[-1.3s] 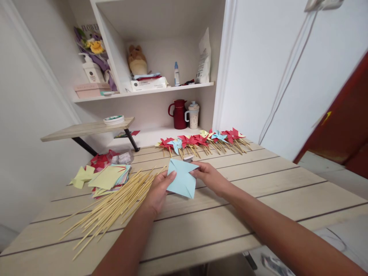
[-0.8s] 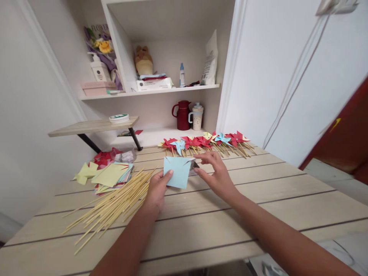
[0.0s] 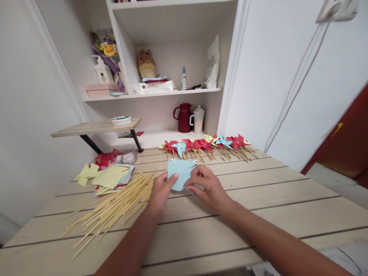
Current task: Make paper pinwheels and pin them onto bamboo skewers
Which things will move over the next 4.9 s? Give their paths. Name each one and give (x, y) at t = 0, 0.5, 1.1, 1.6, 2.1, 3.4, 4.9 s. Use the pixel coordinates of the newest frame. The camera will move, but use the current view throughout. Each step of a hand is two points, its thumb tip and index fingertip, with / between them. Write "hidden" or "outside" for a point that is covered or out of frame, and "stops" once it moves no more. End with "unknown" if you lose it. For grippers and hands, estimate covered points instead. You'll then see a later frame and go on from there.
light blue pinwheel paper: (181, 173) (184, 175) (185, 176) (191, 182) (199, 164) (191, 174) (186, 176)
left hand: (180, 175)/(181, 173) (188, 180)/(187, 188) (191, 185)/(189, 193) (191, 187)/(193, 192) (181, 171)/(168, 155) (189, 177)/(185, 187) (183, 175)/(183, 179)
right hand: (187, 185)/(185, 187) (190, 178)/(191, 181) (191, 178)/(192, 180) (193, 182)/(190, 173) (199, 168)/(196, 167) (194, 175)/(192, 172) (198, 166)/(198, 164)

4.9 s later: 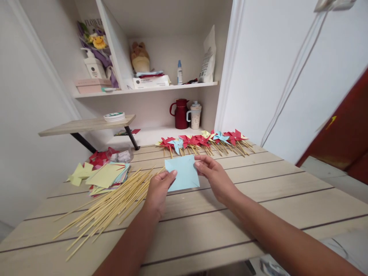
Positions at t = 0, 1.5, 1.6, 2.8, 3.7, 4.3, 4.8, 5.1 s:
right hand: (195, 163)/(194, 160) (187, 182)/(187, 182) (186, 182)/(188, 183) (186, 179)/(192, 181) (188, 175)/(195, 175) (191, 175)/(188, 175) (188, 180)/(188, 179) (187, 179)/(192, 182)

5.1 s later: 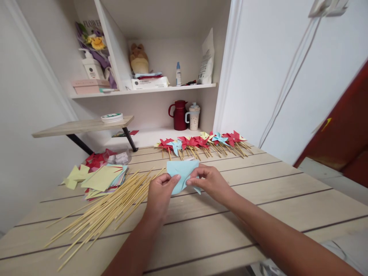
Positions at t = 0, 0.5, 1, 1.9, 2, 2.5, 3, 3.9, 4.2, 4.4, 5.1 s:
light blue pinwheel paper: (182, 175) (175, 172) (178, 173) (176, 173) (176, 172) (178, 173) (182, 174) (185, 175) stops
left hand: (182, 176)/(179, 182) (174, 171)/(174, 172) (177, 173)/(178, 173) (175, 172)/(176, 174) (175, 172)/(175, 172) (177, 173)/(178, 173) (184, 176)/(181, 183) (181, 176)/(183, 180) (183, 180)/(187, 182) (181, 174)/(167, 159) (187, 175)/(184, 177)
right hand: (186, 182)/(191, 184) (187, 182)/(185, 177) (185, 180)/(184, 178) (189, 175)/(189, 174) (190, 174)/(188, 171) (186, 182)/(184, 180) (185, 181)/(189, 183) (189, 175)/(189, 159) (186, 180)/(186, 178) (188, 174)/(188, 174) (187, 176)/(187, 175)

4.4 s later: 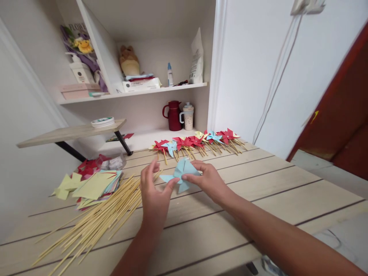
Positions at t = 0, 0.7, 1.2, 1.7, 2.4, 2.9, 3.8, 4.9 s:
light blue pinwheel paper: (182, 176) (179, 178) (181, 181) (182, 181) (182, 185) (182, 186) (178, 183) (182, 186)
left hand: (174, 176)/(159, 162) (180, 178)/(178, 179) (182, 181)/(180, 182) (182, 180)/(181, 183) (183, 184)/(181, 187) (182, 181)/(181, 193) (179, 178)/(178, 179) (183, 182)/(182, 187)

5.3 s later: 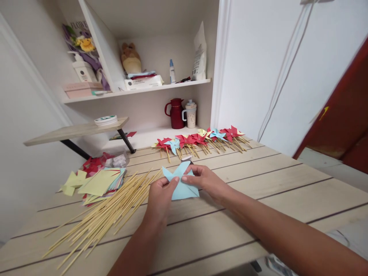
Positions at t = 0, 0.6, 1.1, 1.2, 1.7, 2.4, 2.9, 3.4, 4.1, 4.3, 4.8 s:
light blue pinwheel paper: (181, 182) (183, 182) (162, 172) (162, 172) (169, 174) (170, 173) (176, 179) (177, 178) (176, 179) (177, 177) (180, 182)
left hand: (182, 177)/(181, 181) (186, 180)/(183, 181) (161, 171)/(159, 171) (160, 171)/(158, 170) (168, 172)/(166, 174) (171, 172)/(168, 174) (178, 176)/(178, 175) (179, 177)/(180, 178) (178, 176)/(178, 179) (180, 177)/(179, 178) (181, 177)/(180, 181)
right hand: (182, 178)/(185, 180) (184, 179)/(187, 181) (186, 175)/(181, 168) (185, 179)/(178, 171) (179, 185)/(175, 185) (182, 179)/(182, 183) (190, 176)/(186, 174) (187, 187)/(184, 185) (185, 187)/(180, 188) (184, 183)/(182, 185) (182, 182)/(184, 182)

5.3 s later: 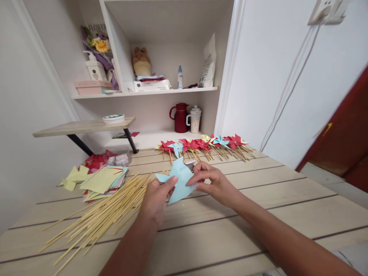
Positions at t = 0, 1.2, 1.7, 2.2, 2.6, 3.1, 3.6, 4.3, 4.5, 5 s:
light blue pinwheel paper: (179, 180) (185, 184) (185, 182) (186, 184) (187, 186) (191, 173) (187, 176) (184, 182) stops
left hand: (180, 177)/(179, 179) (189, 184)/(188, 187) (188, 183)/(188, 185) (183, 185)/(188, 187) (180, 186)/(191, 185) (170, 168)/(156, 156) (191, 181)/(186, 175) (187, 180)/(184, 183) stops
right hand: (192, 186)/(189, 185) (189, 187)/(195, 189) (188, 187)/(194, 188) (191, 185)/(187, 172) (190, 182)/(190, 185) (194, 173)/(193, 175) (192, 179)/(194, 180) (189, 177)/(195, 184) (189, 177)/(195, 184) (188, 180)/(192, 185)

